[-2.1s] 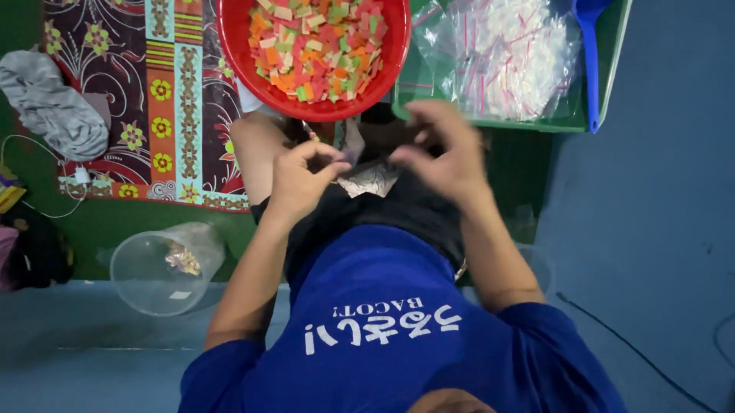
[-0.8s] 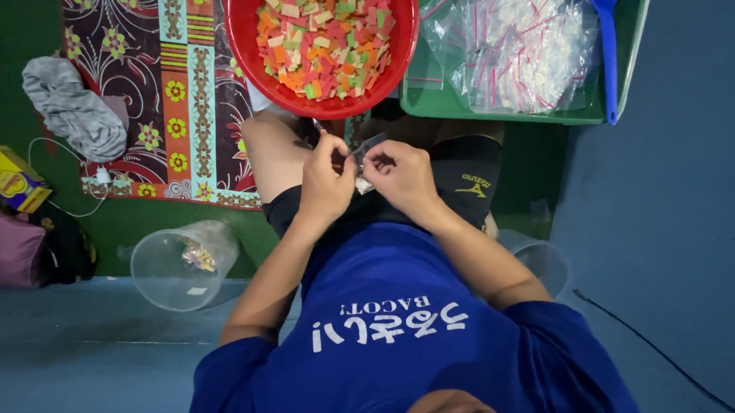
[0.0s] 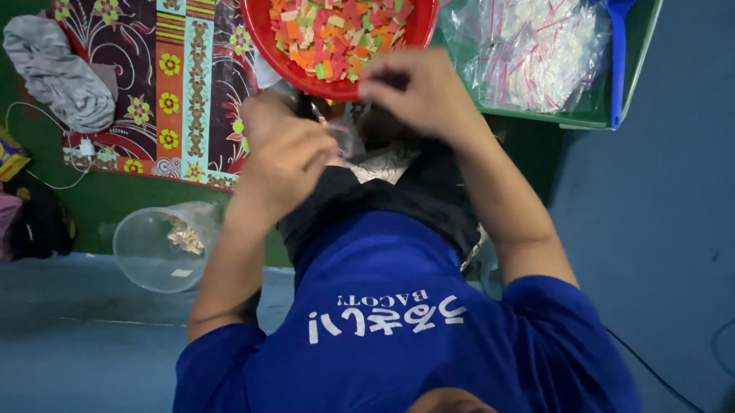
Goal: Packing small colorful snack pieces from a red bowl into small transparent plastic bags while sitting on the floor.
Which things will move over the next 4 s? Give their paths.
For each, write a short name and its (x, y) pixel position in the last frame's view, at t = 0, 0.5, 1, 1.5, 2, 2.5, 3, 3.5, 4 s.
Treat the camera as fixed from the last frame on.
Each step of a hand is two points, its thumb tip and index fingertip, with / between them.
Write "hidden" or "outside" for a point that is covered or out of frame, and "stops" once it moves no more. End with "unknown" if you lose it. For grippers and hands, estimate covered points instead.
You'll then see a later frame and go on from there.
small clear zip bag: (345, 141) (295, 95) (281, 85) (286, 82) (295, 76) (296, 70) (285, 69) (304, 74) (308, 90)
left hand: (330, 153)/(334, 144) (285, 114)/(274, 103) (279, 97)/(268, 94) (279, 88)/(276, 87) (286, 83)/(268, 52) (287, 78)/(276, 63) (285, 80)/(270, 65) (300, 86)/(285, 53) (304, 102)/(299, 88)
right hand: (366, 92)/(364, 79) (347, 64)/(346, 48) (357, 51)/(353, 43) (349, 41)/(340, 32) (301, 66)/(303, 53) (337, 56)/(324, 37) (343, 60)/(348, 55) (322, 71)/(322, 68) (327, 101)/(323, 86)

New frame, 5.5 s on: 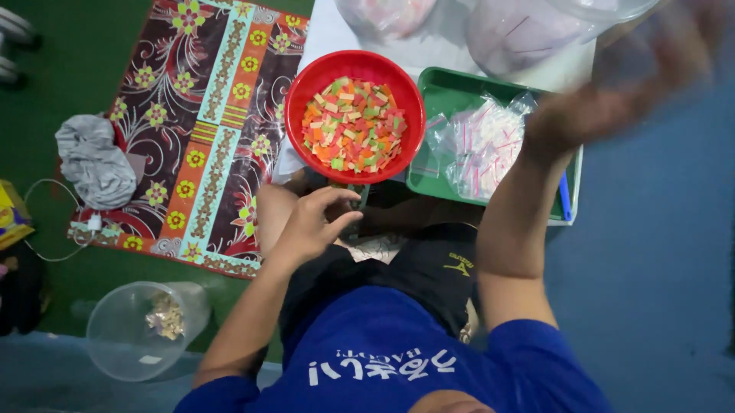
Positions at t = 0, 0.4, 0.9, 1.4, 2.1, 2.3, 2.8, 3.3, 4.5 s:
small clear zip bag: hidden hidden (446, 137) (464, 140) (377, 226) (370, 218) (368, 223) (369, 226) (364, 222)
left hand: (356, 218)/(357, 199) (353, 223)/(354, 208) (363, 229)/(367, 215) (367, 228)/(371, 214) (370, 229)/(366, 217) (365, 224)/(360, 210) (368, 232)/(366, 224) (368, 227)/(366, 223) (352, 234)/(357, 231)
right hand: (617, 81)/(675, 62) (444, 140)/(461, 117) (451, 153)/(452, 152) (477, 134)/(475, 137) (386, 218)/(380, 209) (386, 218)/(386, 203) (369, 223)/(369, 212) (365, 226)/(376, 216) (381, 213)/(379, 207)

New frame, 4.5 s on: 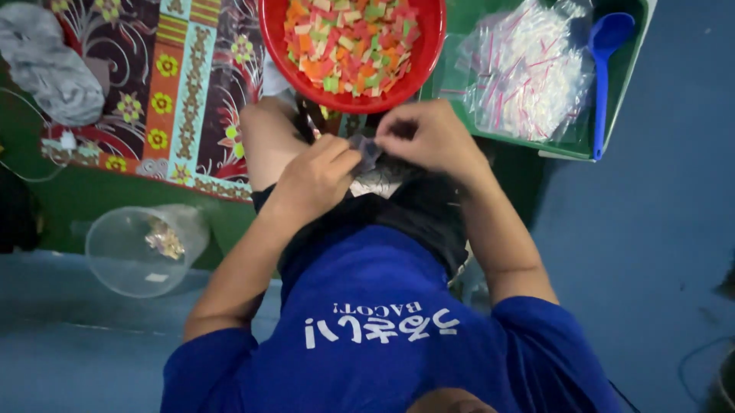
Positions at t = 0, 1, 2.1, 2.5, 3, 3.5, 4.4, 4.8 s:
small clear zip bag: (363, 151) (295, 61) (315, 54) (320, 67) (334, 79) (354, 121) (674, 42) hidden
left hand: (349, 165)/(355, 162) (295, 78)/(292, 68) (317, 73)/(302, 59) (321, 73)/(305, 54) (329, 87)/(328, 77) (350, 127)/(349, 115) (360, 147)/(361, 115) (360, 164)/(363, 142)
right hand: (384, 141)/(383, 133) (365, 43)/(363, 35) (372, 52)/(370, 43) (328, 46)/(323, 28) (353, 86)/(350, 78) (363, 127)/(368, 121) (670, 99)/(668, 82) unknown

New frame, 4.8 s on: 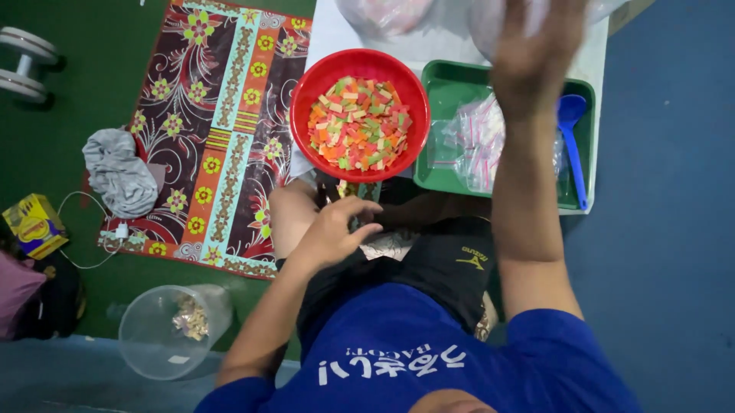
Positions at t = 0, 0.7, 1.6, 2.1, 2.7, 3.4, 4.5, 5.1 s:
small clear zip bag: (446, 149) (447, 153) (387, 212) (387, 217) (372, 217) (374, 209) (377, 228) (316, 186)
left hand: (374, 229)/(376, 212) (385, 239)/(389, 224) (385, 230)/(383, 206) (375, 227)/(379, 221) (370, 227)/(374, 221) (374, 231)/(373, 227) (370, 243)/(370, 231) (318, 198)/(315, 192)

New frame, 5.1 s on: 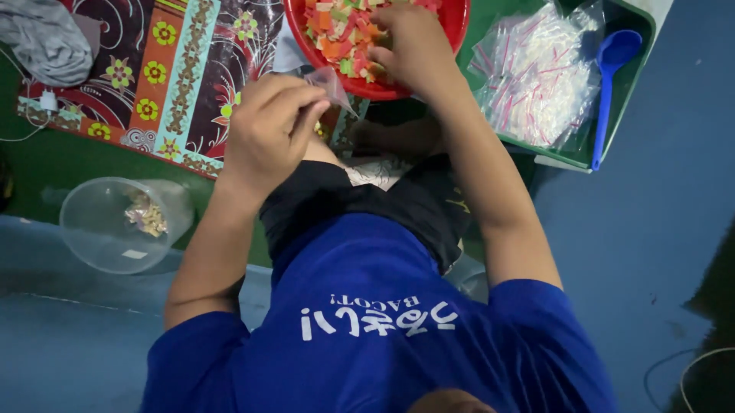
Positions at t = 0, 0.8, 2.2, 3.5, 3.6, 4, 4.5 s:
small clear zip bag: (331, 89) (333, 36) (371, 91) hidden hidden hidden hidden
left hand: (325, 104)/(323, 95) (329, 50)/(332, 39) (369, 90)/(367, 78) (359, 141)/(362, 121) (358, 143)/(362, 124) (374, 148)/(378, 133) (371, 151)/(378, 136)
right hand: (377, 54)/(376, 26) (389, 27)/(387, 16) (379, 89)/(384, 82) outside (502, 17)/outside (479, 71)/(490, 56) (503, 62)/(504, 49)

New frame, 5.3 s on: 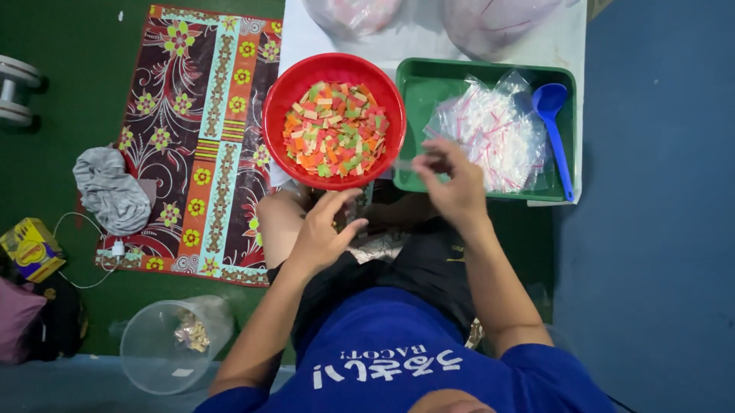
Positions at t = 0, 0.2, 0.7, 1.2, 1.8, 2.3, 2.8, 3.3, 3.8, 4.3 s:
small clear zip bag: (407, 166) (373, 202) (359, 210) (358, 204) (353, 218) (359, 218) (313, 193) (278, 171) (284, 164) (305, 161)
left hand: (366, 222)/(361, 192) (364, 218)/(360, 194) (358, 220)/(354, 217) (361, 224)/(358, 221) (348, 222)/(343, 219) (358, 232)/(354, 223) (313, 205)/(311, 197) (278, 184)/(273, 178) (285, 175)/(279, 169) (309, 172)/(298, 162)
right hand: (411, 168)/(423, 143) (381, 201)/(379, 178) (357, 215)/(369, 203) (359, 218)/(357, 212) (359, 220)/(360, 216) (369, 216)/(371, 213) (356, 163)/(354, 145) (340, 166)/(337, 159) (341, 154)/(337, 151) (311, 154)/(305, 141)

